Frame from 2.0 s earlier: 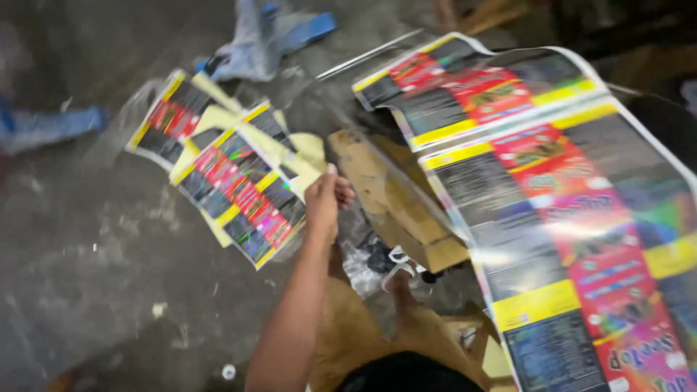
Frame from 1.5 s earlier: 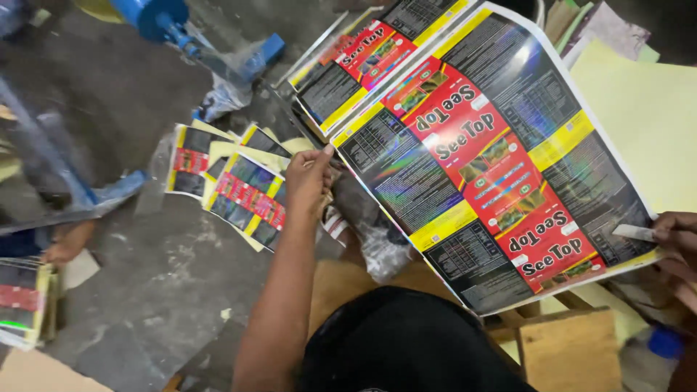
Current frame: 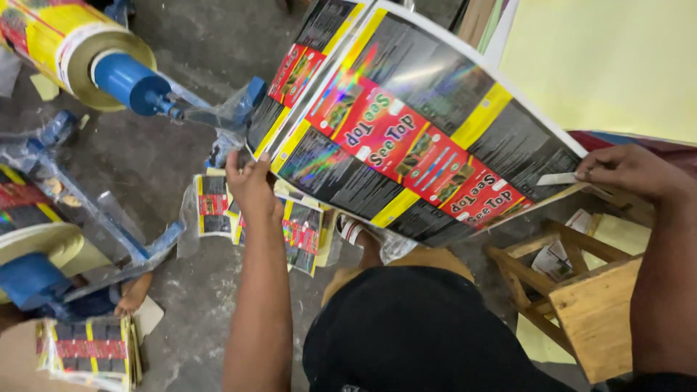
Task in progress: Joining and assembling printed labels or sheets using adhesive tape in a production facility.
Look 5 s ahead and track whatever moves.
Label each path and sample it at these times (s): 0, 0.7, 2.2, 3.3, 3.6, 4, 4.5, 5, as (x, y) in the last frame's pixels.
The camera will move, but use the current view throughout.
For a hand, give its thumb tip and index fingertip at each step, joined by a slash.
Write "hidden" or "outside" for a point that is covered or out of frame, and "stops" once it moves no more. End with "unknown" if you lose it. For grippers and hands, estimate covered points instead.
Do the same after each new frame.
printed SeeTop label sheet: (419, 147) (428, 140) (359, 165) (348, 179) (350, 179) (343, 172) (354, 175) (382, 159)
long folded SeeTop label sheet: (300, 71) (291, 69) (264, 71) (264, 80) (259, 93) hidden hidden hidden
flat metal cutter blade: (559, 179) (574, 180) (517, 222) (490, 234) (486, 230) (486, 216) (482, 204) (496, 184)
left hand: (267, 156)/(237, 147) (269, 158)/(253, 156) (349, 237)/(347, 230) (335, 247)/(334, 240) (332, 249)/(332, 243) (369, 272)/(370, 267) (379, 278)/(378, 269) (374, 281)/(374, 283)
right hand: (585, 175)/(582, 176) (598, 174)/(594, 180) (541, 225)/(535, 223) (508, 232)/(506, 233) (507, 226)/(507, 228) (504, 213)/(500, 215) (502, 201)/(500, 204) (511, 183)/(509, 186)

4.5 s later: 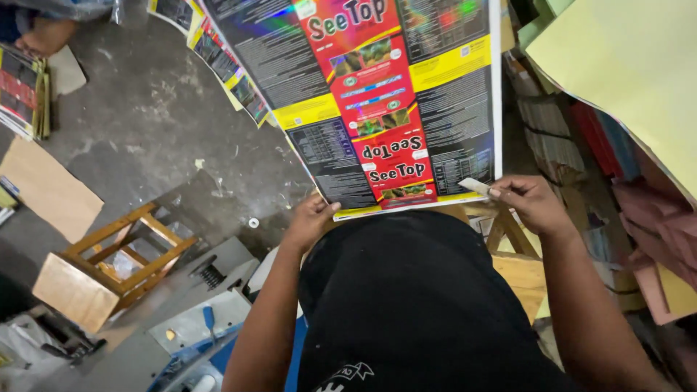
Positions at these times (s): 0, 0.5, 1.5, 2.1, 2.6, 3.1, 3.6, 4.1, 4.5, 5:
printed SeeTop label sheet: (370, 87) (411, 86) (407, 68) (421, 107) (358, 63) (360, 57) (326, 87) (311, 92) (319, 91) (332, 85)
flat metal cutter blade: (476, 186) (500, 174) (492, 173) (486, 204) (494, 113) (320, 94) (282, 90) (278, 88) (292, 78) (327, 56)
left hand: (340, 207)/(343, 197) (336, 207)/(334, 209) (326, 187)/(326, 178) (284, 31)/(277, 12) (288, 69)/(282, 53) (291, 88)/(262, 52) (293, 91)/(254, 49) (293, 89)/(252, 48) (291, 90)/(256, 50) (272, 77)/(274, 83)
right hand: (496, 193)/(491, 195) (515, 181)/(511, 183) (508, 181)/(504, 182) (502, 208)/(499, 203) (511, 131)/(506, 131) (352, 111)/(342, 92) (319, 100)/(298, 86) (317, 99)/(294, 82) (333, 91)/(309, 69) (372, 73)/(346, 50)

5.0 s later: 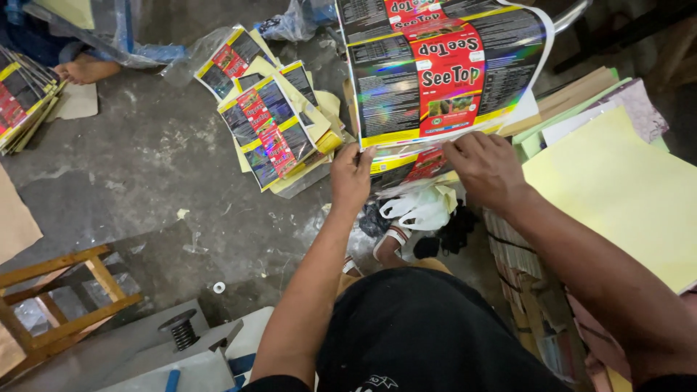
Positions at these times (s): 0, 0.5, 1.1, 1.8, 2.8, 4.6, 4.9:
printed SeeTop label sheet: (419, 167) (426, 164) (425, 162) (421, 169) (413, 181) (340, 182) (340, 182)
long folded SeeTop label sheet: (444, 68) (441, 64) (438, 68) (434, 70) (433, 76) (481, 183) (479, 169)
flat metal cutter blade: (430, 146) (444, 143) (472, 135) (507, 123) (521, 104) (574, 266) (564, 257)
left hand: (375, 148)/(369, 153) (374, 148)/(366, 153) (370, 146)/(364, 149) (366, 151)/(360, 153) (357, 161)/(353, 163) (398, 97)/(389, 77) (396, 71)/(374, 45)
right hand: (462, 166)/(448, 146) (467, 161)/(458, 146) (497, 152)/(490, 137) (532, 139)/(528, 126) (533, 118)/(530, 115) (582, 261)/(581, 269) (578, 272)/(576, 277)

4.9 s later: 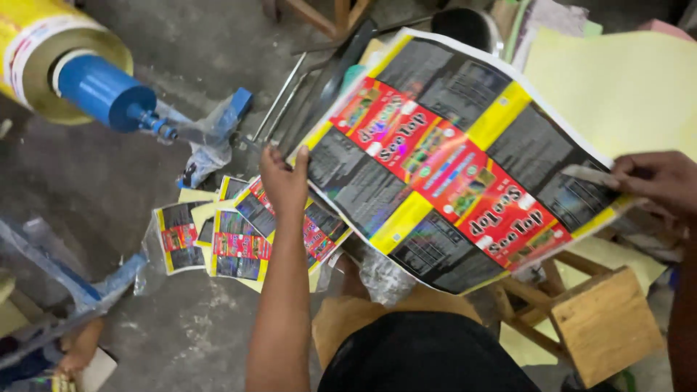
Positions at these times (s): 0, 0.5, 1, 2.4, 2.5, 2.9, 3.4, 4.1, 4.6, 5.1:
long folded SeeTop label sheet: (452, 169) (437, 176) (440, 169) (410, 215) (441, 227) (452, 301) (454, 311) (459, 298) (455, 290) (468, 287)
flat metal cutter blade: (588, 174) (566, 160) (571, 114) (555, 153) (538, 182) (450, 295) (425, 284) (428, 225) (437, 235) (483, 184)
left hand: (308, 149)/(269, 144) (291, 176)/(284, 166) (290, 250)/(291, 243) (242, 223)/(242, 220) (279, 233)/(271, 225) (364, 273)/(347, 266) (364, 275)/(348, 271) (368, 276)/(352, 279) (364, 269)/(350, 272) (360, 273)/(344, 274)
right hand: (614, 181)/(616, 185) (591, 168)/(586, 168) (589, 120)/(588, 119) (580, 168)/(575, 159) (579, 196)/(581, 181) (515, 301)/(518, 305) (496, 293)/(486, 289) (490, 251)/(472, 226) (501, 261)/(489, 244) (535, 210)/(528, 196)

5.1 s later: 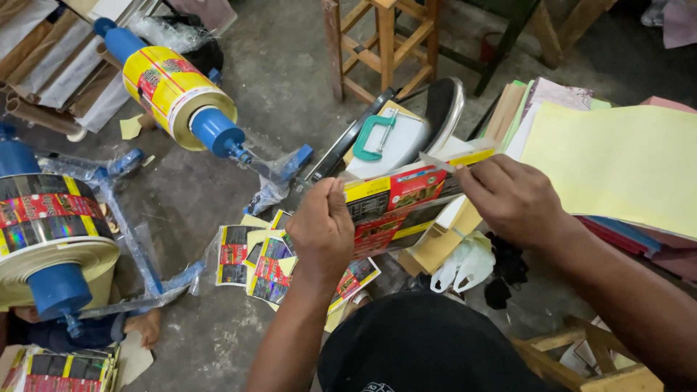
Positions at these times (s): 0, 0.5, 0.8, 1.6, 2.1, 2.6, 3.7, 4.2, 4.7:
long folded SeeTop label sheet: (405, 205) (412, 205) (416, 211) (381, 214) (406, 193) (431, 223) hidden hidden (97, 296)
flat metal cutter blade: (436, 162) (444, 165) (509, 167) (622, 169) (504, 228) hidden (246, 260) hidden hidden
left hand: (341, 181)/(333, 181) (344, 183)/(336, 184) (348, 187)/(340, 186) (276, 188)/(271, 189) (317, 176)/(314, 175) (352, 197)/(350, 196) (243, 291)/(258, 287) (256, 321)/(243, 305) outside/(168, 384)
right hand: (471, 183)/(464, 172) (472, 178)/(475, 172) (460, 176)/(465, 180) (635, 181)/(635, 189) (535, 236)/(529, 229) (469, 151)/(479, 151) unknown

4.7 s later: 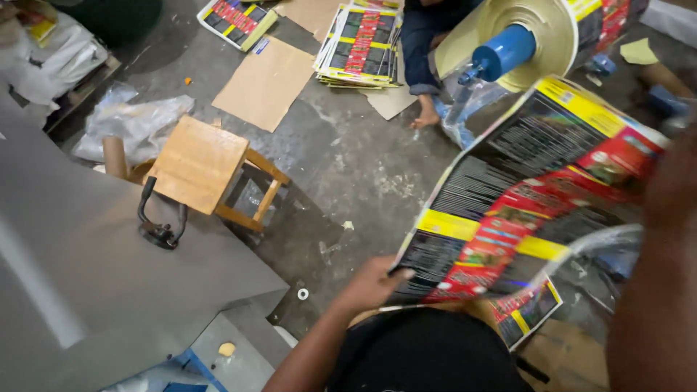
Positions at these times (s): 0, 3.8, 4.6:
long folded SeeTop label sheet: (528, 201) (457, 265) (457, 265)
left hand: (410, 276)/(414, 263) outside outside
right hand: (682, 117)/(663, 112) (389, 229)/(389, 230) outside

